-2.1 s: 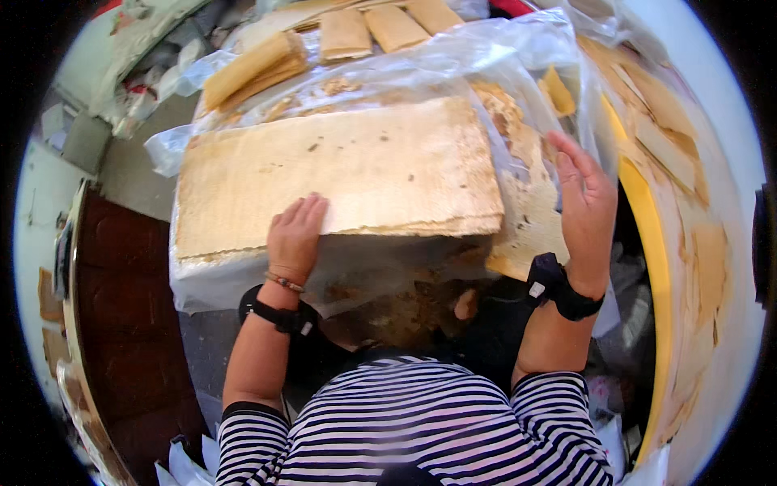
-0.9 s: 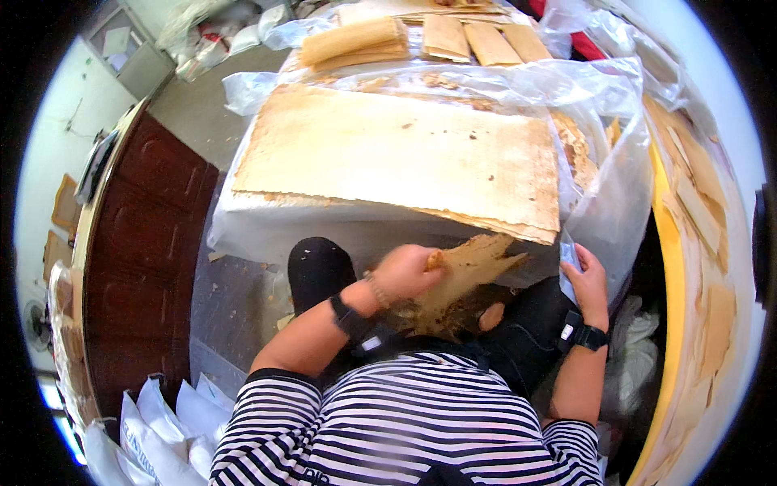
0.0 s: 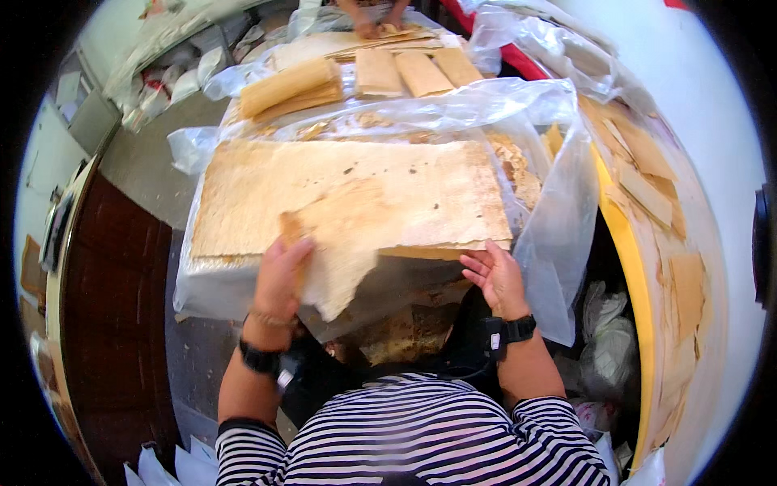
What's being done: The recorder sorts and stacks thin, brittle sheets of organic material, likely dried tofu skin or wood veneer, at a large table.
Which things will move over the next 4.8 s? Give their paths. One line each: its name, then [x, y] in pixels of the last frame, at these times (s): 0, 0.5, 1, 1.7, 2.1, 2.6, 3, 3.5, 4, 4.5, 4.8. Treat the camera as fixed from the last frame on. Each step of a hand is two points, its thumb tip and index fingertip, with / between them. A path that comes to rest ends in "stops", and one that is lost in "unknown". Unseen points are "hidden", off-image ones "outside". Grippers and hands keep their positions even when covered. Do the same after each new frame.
torn scrap of tan sheet: [340, 237] [512, 151] stops
thin tan sheet: [364, 182] [364, 182] [358, 193] [372, 185] [357, 202] [342, 208] [337, 196] [335, 177] [353, 184] [350, 183] [355, 195]
left hand: [309, 236]/[311, 230] [447, 224]/[445, 193] [439, 222]/[441, 208] [443, 232]/[445, 222] [360, 276]/[364, 292] [249, 252]/[251, 246] [233, 236]/[244, 235] [312, 215]/[303, 192] [363, 216]/[359, 207] [365, 222]/[363, 217] [332, 184]/[328, 169]
right hand: [491, 234]/[480, 240] [477, 234]/[464, 231] [476, 236]/[464, 238] [467, 234]/[450, 220] [510, 202]/[504, 195] [495, 210]/[491, 204] [468, 189]/[470, 173] [360, 224]/[349, 203] [354, 244]/[355, 233] [369, 225]/[363, 210] [373, 227]/[371, 210]

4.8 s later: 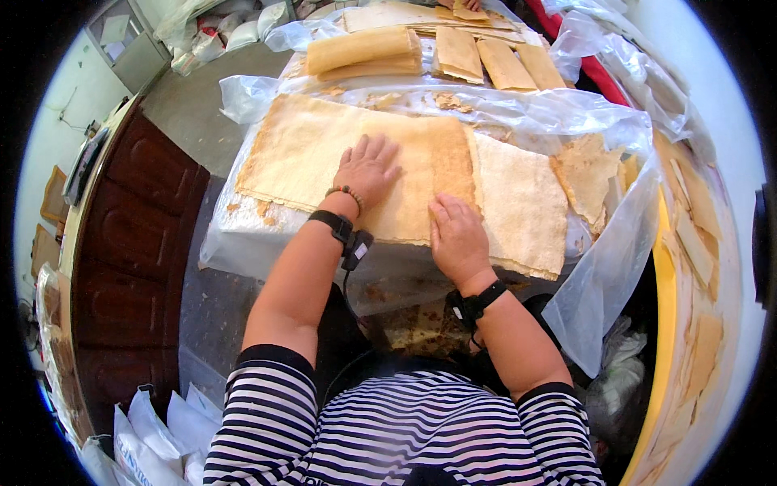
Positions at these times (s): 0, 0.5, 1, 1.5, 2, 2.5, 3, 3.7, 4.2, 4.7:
thin tan sheet: [415, 176] [409, 175] [430, 219] [448, 216] [433, 216] [441, 205] [446, 202] [443, 203] [440, 203] [440, 212]
left hand: [398, 162]/[396, 145] [372, 149]/[370, 156] [371, 277]/[384, 232] [387, 228]/[389, 219] [387, 220]/[366, 196] [437, 242]/[441, 200] [427, 214]/[434, 199] [422, 221]/[430, 202] [424, 224]/[429, 210] [439, 242]/[434, 220]
right hand: [436, 217]/[437, 199] [436, 223]/[439, 198] [494, 258]/[472, 245] [506, 214]/[500, 212] [487, 189]/[496, 189] [506, 188]/[515, 177] [476, 277]/[462, 277] [506, 255]/[487, 253] [520, 243]/[496, 238] [513, 248]/[493, 241]

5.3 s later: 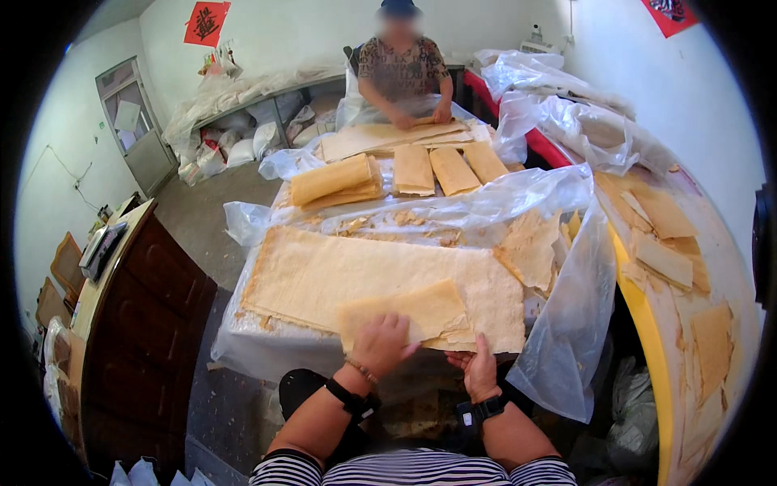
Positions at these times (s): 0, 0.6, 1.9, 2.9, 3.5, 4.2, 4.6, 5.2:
thin tan sheet: [403, 312] [403, 312] [403, 311] [404, 312] [404, 309] [407, 307] [413, 304] [401, 294]
left hand: [416, 338]/[403, 320] [411, 336]/[407, 317] [413, 335]/[408, 313] [414, 336]/[407, 314] [412, 336]/[406, 313] [409, 330]/[403, 311] [392, 308]/[389, 298] [365, 307]/[371, 293]

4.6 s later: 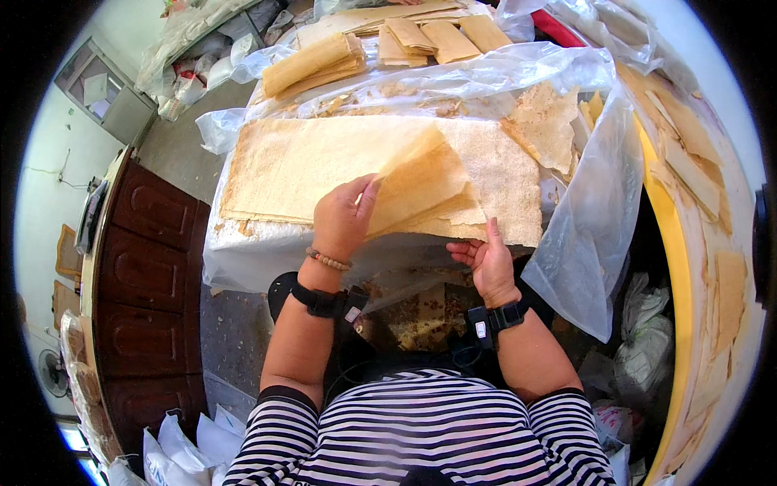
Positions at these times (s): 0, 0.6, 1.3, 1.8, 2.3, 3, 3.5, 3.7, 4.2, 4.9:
thin tan sheet: [407, 185] [393, 174] [273, 82] [309, 84] [387, 196] [636, 208] [624, 195] [516, 173] outside [393, 20]
left hand: [382, 191]/[378, 179] [352, 193]/[357, 176] [236, 100]/[244, 84] [275, 115]/[274, 89] [359, 217]/[366, 192] [377, 234]/[384, 216] [356, 270]/[364, 257] [333, 269]/[338, 260] [327, 269]/[328, 262] [334, 264]/[333, 259]
right hand: [495, 213]/[466, 218] [492, 209]/[462, 213] [492, 212]/[465, 218] [491, 214]/[463, 220] [452, 233]/[413, 233] [635, 226]/[630, 206] [639, 204]/[631, 186] [551, 174]/[544, 157] outside/[449, 14] [497, 227]/[480, 230]

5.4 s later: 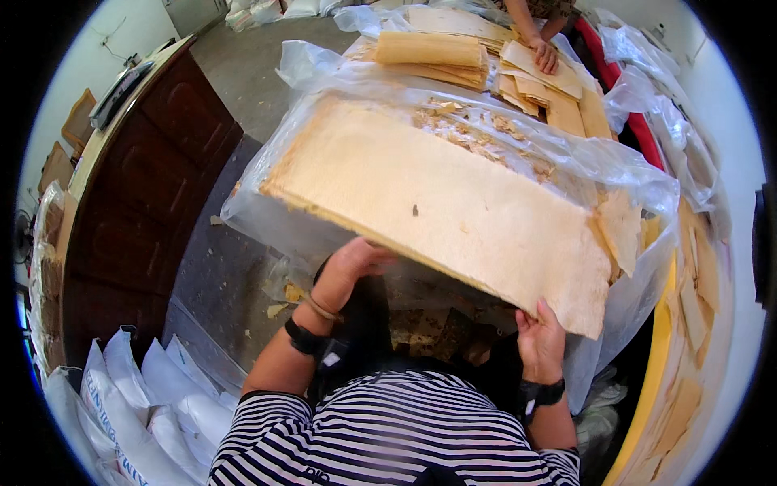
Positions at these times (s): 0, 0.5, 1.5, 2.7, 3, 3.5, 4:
stack of long tan sheets: [443, 213] [418, 216] [417, 214] [393, 237] [371, 228] [367, 230] [459, 138]
left hand: [378, 248]/[386, 239] [342, 228]/[337, 217] [328, 222]/[319, 209] [241, 234]/[246, 217] [233, 248]/[232, 228] [220, 290]/[193, 272] [302, 123]/[303, 107]
right hand: [541, 294]/[539, 285] [534, 307]/[533, 298] [528, 301]/[530, 292] [501, 313]/[500, 291] [499, 312]/[498, 289] [509, 333]/[513, 316] [593, 271]/[600, 250]

